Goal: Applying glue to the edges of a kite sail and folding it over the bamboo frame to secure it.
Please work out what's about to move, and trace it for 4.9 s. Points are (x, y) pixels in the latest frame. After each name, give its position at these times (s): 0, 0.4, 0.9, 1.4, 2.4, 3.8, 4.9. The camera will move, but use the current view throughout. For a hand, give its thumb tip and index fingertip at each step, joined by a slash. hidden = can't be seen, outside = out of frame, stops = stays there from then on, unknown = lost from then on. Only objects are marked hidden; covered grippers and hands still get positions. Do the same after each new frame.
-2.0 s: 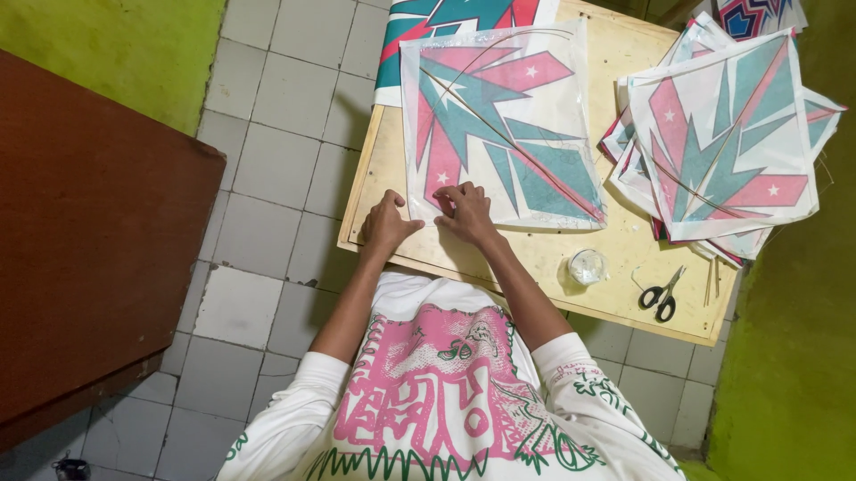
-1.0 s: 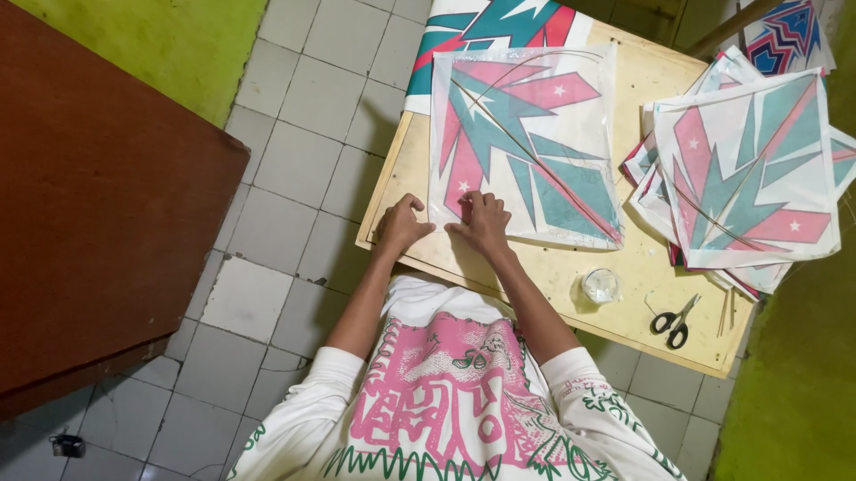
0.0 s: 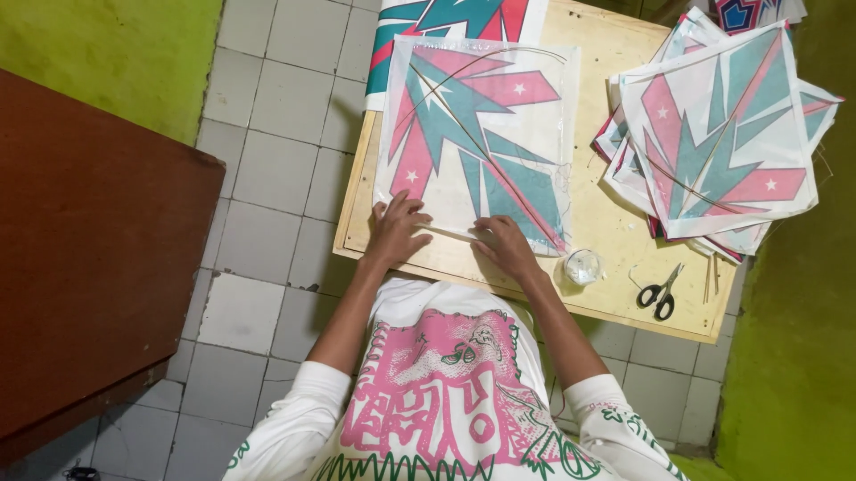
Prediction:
left hand: (427, 239)/(430, 223) (435, 228)/(433, 224) (430, 226)/(428, 218) (421, 224)/(413, 209) (379, 203)/(367, 186) (342, 169)/(335, 158) (458, 236)/(461, 231)
right hand: (475, 245)/(475, 225) (483, 236)/(485, 218) (494, 227)/(499, 208) (480, 235)/(486, 215) (542, 243)/(549, 232) (514, 241)/(518, 231) (502, 264)/(516, 245)

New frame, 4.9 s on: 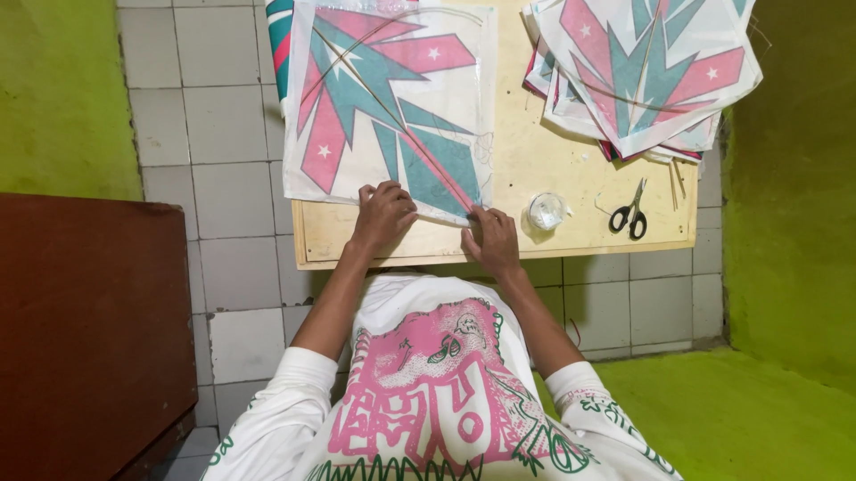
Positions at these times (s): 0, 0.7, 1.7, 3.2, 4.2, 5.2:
left hand: (413, 214)/(414, 209) (413, 209)/(412, 207) (407, 209)/(406, 207) (397, 213)/(388, 194) (386, 234)/(362, 201) (393, 216)/(383, 196)
right hand: (464, 228)/(472, 205) (475, 231)/(472, 212) (486, 216)/(484, 200) (486, 221)/(486, 207) (421, 252)/(430, 214) (430, 245)/(437, 212)

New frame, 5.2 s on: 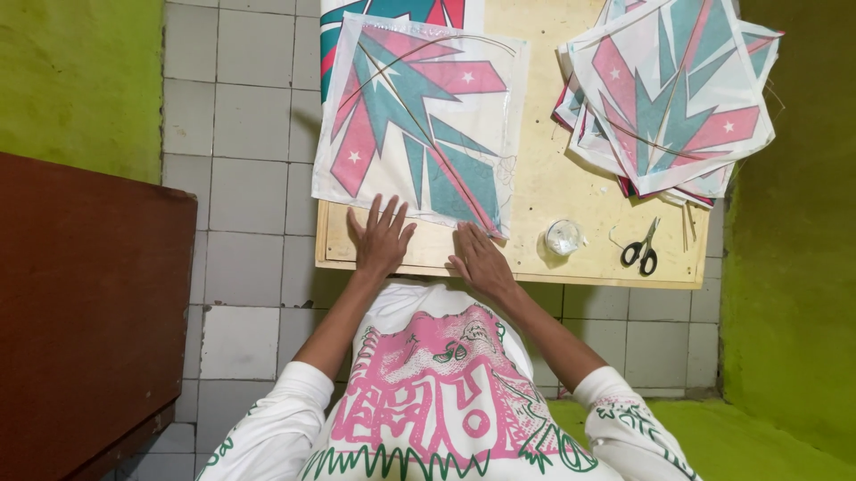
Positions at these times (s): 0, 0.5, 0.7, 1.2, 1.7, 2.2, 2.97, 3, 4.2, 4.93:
left hand: (415, 225)/(407, 206) (419, 217)/(417, 213) (416, 215)/(416, 212) (417, 206)/(408, 206) (416, 206)/(410, 195) (418, 210)/(412, 197) (426, 250)/(418, 217) (427, 252)/(418, 218) (410, 245)/(385, 207) (406, 242)/(380, 207)
right hand: (447, 258)/(456, 227) (498, 242)/(507, 224) (501, 236)/(510, 221) (437, 255)/(437, 226) (413, 250)/(424, 214) (457, 262)/(471, 229) (483, 222)/(490, 208) (483, 222)/(489, 207) (403, 244)/(410, 209) (455, 181)/(458, 164)

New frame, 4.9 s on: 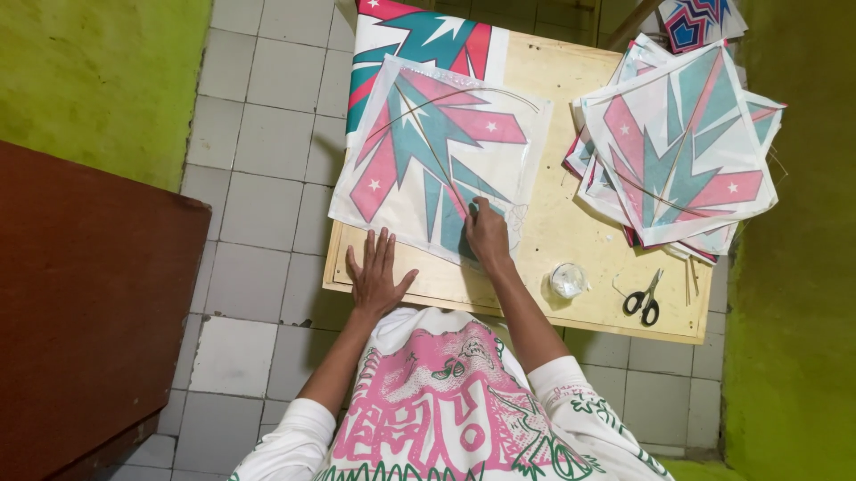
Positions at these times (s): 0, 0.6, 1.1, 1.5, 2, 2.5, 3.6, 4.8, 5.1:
pink and teal kite with bamboo frame: (443, 160) (452, 146) (446, 141) (446, 139) (445, 141) (447, 144) (441, 149) stops
small clear glue cup: (568, 281) (568, 281) (568, 281) (568, 281) (568, 281) (568, 280) (533, 240) stops
left hand: (417, 271)/(395, 235) (419, 265)/(410, 238) (433, 281)/(435, 260) (441, 287)/(445, 261) (443, 299)/(443, 266) (443, 302)/(448, 270) (464, 289)/(464, 264) (453, 280)/(461, 256) (452, 281)/(461, 257)
right hand: (469, 216)/(473, 201) (451, 203)/(457, 189) (464, 243)/(464, 231) (453, 265)/(454, 253) (456, 267)/(454, 256) (544, 288)/(587, 254) (515, 251)/(532, 246) (457, 291)/(466, 266) (460, 292)/(471, 269)

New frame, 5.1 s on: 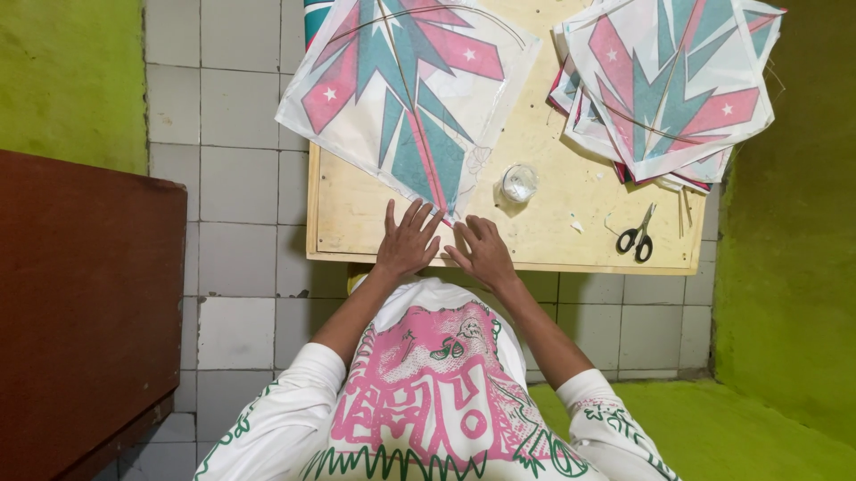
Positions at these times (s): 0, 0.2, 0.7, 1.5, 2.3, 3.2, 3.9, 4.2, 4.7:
small clear glue cup: (518, 184) (518, 184) (518, 184) (518, 184) (518, 184) (518, 184) (569, 197) stops
left hand: (438, 238)/(444, 213) (438, 237)/(443, 213) (439, 238)/(444, 214) (437, 238)/(444, 213) (437, 238)/(443, 213) (431, 182)/(428, 164) (408, 193)/(402, 170) (371, 188)/(368, 167) (346, 152)/(346, 134)
right hand: (447, 248)/(456, 224) (444, 246)/(450, 219) (444, 241)/(453, 216) (450, 245)/(461, 229) (449, 245)/(456, 228) (510, 198)/(565, 169) (553, 208)/(586, 162) (562, 175)/(581, 144) (491, 184)/(498, 163)

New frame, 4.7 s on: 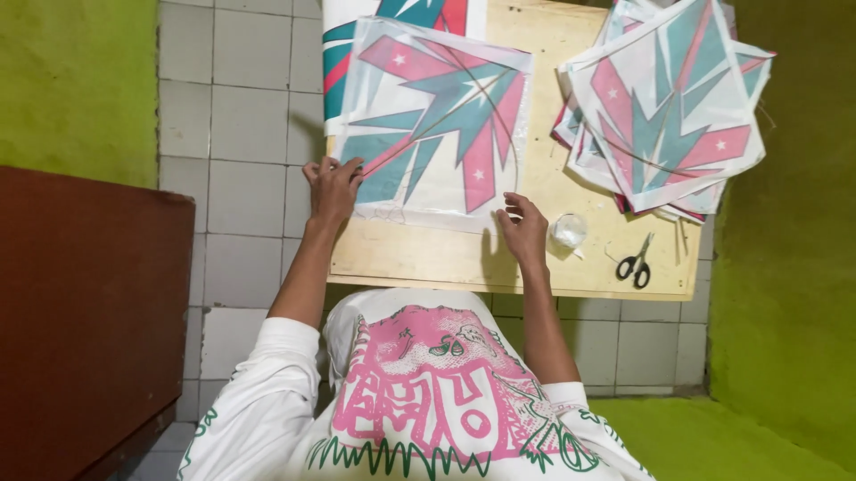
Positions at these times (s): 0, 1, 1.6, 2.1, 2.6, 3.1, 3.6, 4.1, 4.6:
pink and teal kite with bamboo frame: (431, 126) (423, 123) (427, 121) (428, 120) (430, 120) (420, 113) (420, 111) (424, 112) (418, 117)
left hand: (361, 180)/(362, 162) (316, 210)/(318, 195) (318, 198)/(319, 194) (326, 199)/(318, 194) (327, 195)/(315, 187) (328, 199)/(313, 192) (327, 201)/(311, 194) (330, 201)/(317, 191) (320, 203)/(303, 188)
right hand: (499, 214)/(506, 195) (498, 218)/(496, 195) (494, 229)/(495, 206) (501, 212)/(509, 197) (503, 210)/(508, 193) (328, 246)/(331, 205) (355, 242)/(364, 203) (443, 226)/(461, 199) (407, 234)/(419, 204)

